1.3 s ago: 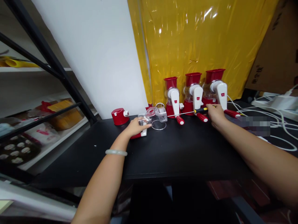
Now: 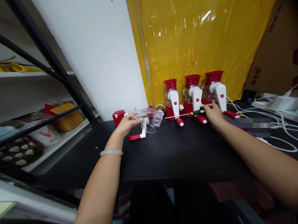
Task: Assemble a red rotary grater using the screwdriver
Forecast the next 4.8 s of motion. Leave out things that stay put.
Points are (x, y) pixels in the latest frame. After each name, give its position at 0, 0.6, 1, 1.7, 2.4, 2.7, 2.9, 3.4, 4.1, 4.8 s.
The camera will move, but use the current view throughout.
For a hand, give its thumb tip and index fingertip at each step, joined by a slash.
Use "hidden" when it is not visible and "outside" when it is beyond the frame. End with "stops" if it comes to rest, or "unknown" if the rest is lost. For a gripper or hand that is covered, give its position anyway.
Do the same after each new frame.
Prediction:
clear plastic grater housing: (149, 118) (152, 121) (154, 129) (153, 132) (156, 135) (159, 137) (161, 135) (162, 137) (162, 137) (164, 135)
red grater base with white knob: (119, 117) (119, 117) (119, 117) (119, 117) (119, 114) (125, 119) (126, 120) (131, 116) (133, 111) (133, 131)
left hand: (143, 120)/(136, 121) (149, 122)/(144, 117) (156, 128)/(151, 107) (127, 121)/(113, 114) (125, 118)/(112, 110) (126, 126)/(123, 113) (126, 127)/(124, 115) (124, 126)/(131, 114) (117, 104)/(126, 97) (124, 134)/(131, 118)
right hand: (202, 105)/(204, 108) (201, 105)/(202, 106) (204, 102)/(206, 99) (132, 114)/(144, 105) (148, 123)/(147, 111) (157, 125)/(144, 112) (160, 127)/(144, 114) (133, 124)/(128, 94) (132, 122)/(130, 95) (146, 129)/(152, 114)

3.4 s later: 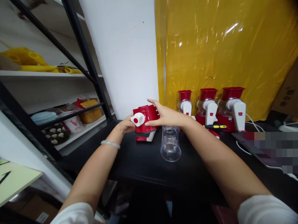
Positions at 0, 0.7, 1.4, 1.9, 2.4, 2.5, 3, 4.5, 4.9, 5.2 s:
clear plastic grater housing: (170, 142) (170, 142) (174, 142) (182, 131) (187, 114) (181, 115) (173, 119) (163, 122) stops
red grater base with white knob: (146, 119) (148, 115) (145, 133) (152, 141) (164, 142) (163, 142) (163, 145) stops
left hand: (138, 127)/(145, 117) (136, 107)/(143, 102) (137, 134)/(144, 121) (144, 142)/(154, 127) (155, 144)/(166, 129) (155, 144)/(165, 129) (163, 136)/(172, 120) (159, 141)/(157, 113) (159, 140)/(159, 114) (160, 141)/(162, 116)
right hand: (147, 126)/(146, 100) (145, 124)/(147, 101) (157, 133)/(163, 120) (175, 120)/(172, 110) (179, 102)/(178, 84) (176, 102)/(175, 84) (169, 102)/(169, 83) (158, 105)/(155, 99) (157, 106)/(156, 101) (157, 107)/(159, 103)

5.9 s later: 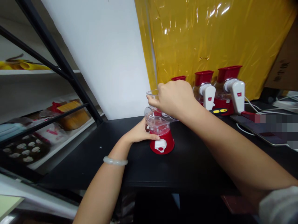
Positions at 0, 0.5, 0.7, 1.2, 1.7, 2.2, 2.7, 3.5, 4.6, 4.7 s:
left hand: (161, 139)/(162, 114) (160, 137)/(163, 123) (160, 137)/(163, 123) (161, 137)/(163, 122) (160, 138)/(163, 120) (161, 138)/(163, 122) (161, 138)/(163, 122) (161, 138)/(163, 121) (150, 138)/(152, 121) (150, 139)/(154, 122)

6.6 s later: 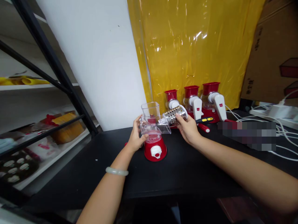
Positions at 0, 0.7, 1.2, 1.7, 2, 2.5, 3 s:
perforated metal grater drum: (175, 116) (161, 124) (161, 125) (160, 125) (158, 125) stops
left hand: (148, 135)/(142, 116) (150, 131)/(140, 125) (150, 131)/(143, 126) (151, 131)/(139, 122) (151, 132)/(138, 121) (139, 124)/(137, 120) (148, 139)/(149, 134)
right hand: (177, 113)/(177, 114) (172, 121)/(169, 125) (171, 124)/(170, 133) (171, 123)/(171, 131) (170, 123)/(169, 130) (162, 136)/(161, 125) (163, 137)/(158, 124)

